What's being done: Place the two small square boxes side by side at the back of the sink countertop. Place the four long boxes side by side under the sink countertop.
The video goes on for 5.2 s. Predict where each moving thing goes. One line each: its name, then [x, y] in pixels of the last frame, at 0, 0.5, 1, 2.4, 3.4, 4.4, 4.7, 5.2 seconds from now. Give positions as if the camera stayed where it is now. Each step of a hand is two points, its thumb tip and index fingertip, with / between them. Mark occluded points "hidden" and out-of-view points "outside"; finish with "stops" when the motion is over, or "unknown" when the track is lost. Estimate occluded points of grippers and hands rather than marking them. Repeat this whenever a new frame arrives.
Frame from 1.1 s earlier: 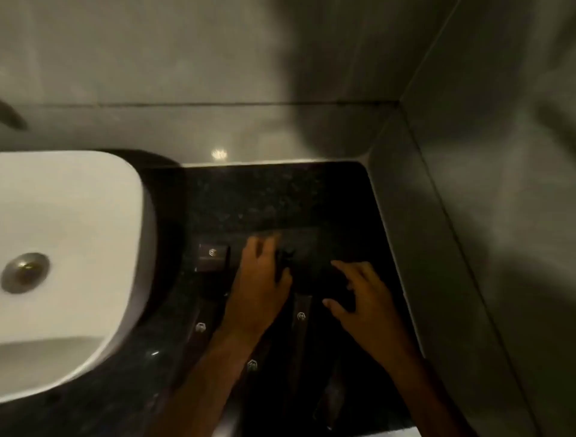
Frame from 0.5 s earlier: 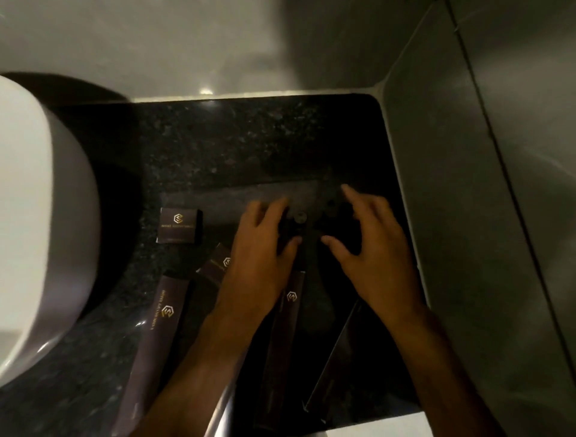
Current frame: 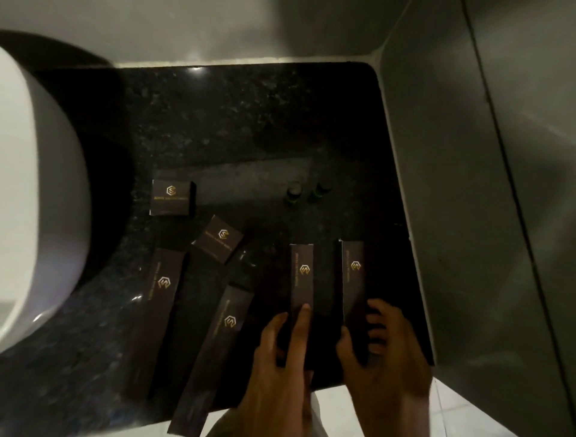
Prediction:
small square brown box: [171, 197] [171, 197] [171, 197] [177, 211] stops
small square brown box: [218, 239] [218, 239] [218, 239] [225, 203] stops
long flat brown box: [153, 323] [145, 324] [173, 351] [177, 354] [182, 339] [182, 341] [185, 337] [185, 337]
long flat brown box: [212, 360] [212, 360] [223, 358] [233, 354] [233, 332] [230, 335] [232, 329] [232, 329]
long narrow brown box: [301, 311] [288, 330] [288, 330] [288, 330] [288, 330] [288, 330] [288, 330] [311, 313]
left hand: [327, 351]/[301, 293] [168, 355]/[166, 309] [175, 367]/[163, 321] [183, 236]/[174, 178] [193, 397]/[175, 330] [191, 397]/[174, 332] [268, 402]/[251, 327] [337, 403]/[315, 311]
right hand: [337, 337]/[367, 301] [197, 405]/[222, 323] [208, 361]/[214, 296] [224, 235]/[208, 184] [242, 369]/[232, 309] [233, 373]/[227, 309] [348, 349]/[359, 296] [364, 351]/[367, 294]

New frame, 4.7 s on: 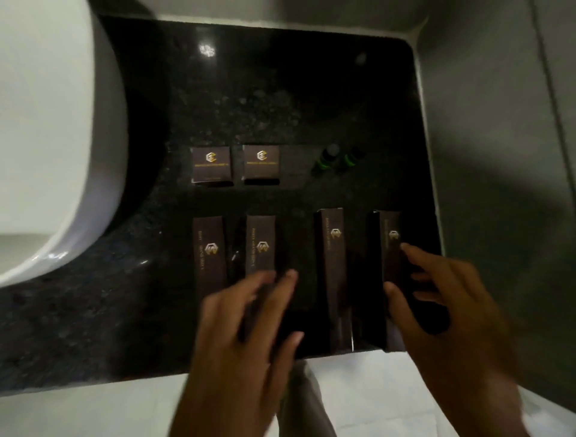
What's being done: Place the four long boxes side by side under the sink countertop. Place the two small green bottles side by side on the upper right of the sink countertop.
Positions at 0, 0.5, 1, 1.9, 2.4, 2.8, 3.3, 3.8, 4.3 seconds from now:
long flat brown box: [261, 279] [261, 279] [261, 279] [261, 279] [262, 287] [265, 287] [271, 287] stops
small green bottle: [352, 158] [352, 158] [352, 158] [371, 161] [359, 165] stops
left hand: [308, 342]/[293, 269] [362, 362]/[343, 273] [365, 355]/[348, 270] [340, 171]/[337, 151] [213, 314]/[193, 256] [221, 354]/[205, 266] [216, 354]/[204, 265] [214, 356]/[203, 267] [214, 360]/[204, 268]
right hand: [385, 301]/[400, 249] [391, 315]/[397, 258] [392, 314]/[398, 255] [361, 173]/[369, 153] [264, 340]/[272, 264] [270, 340]/[271, 263] stops

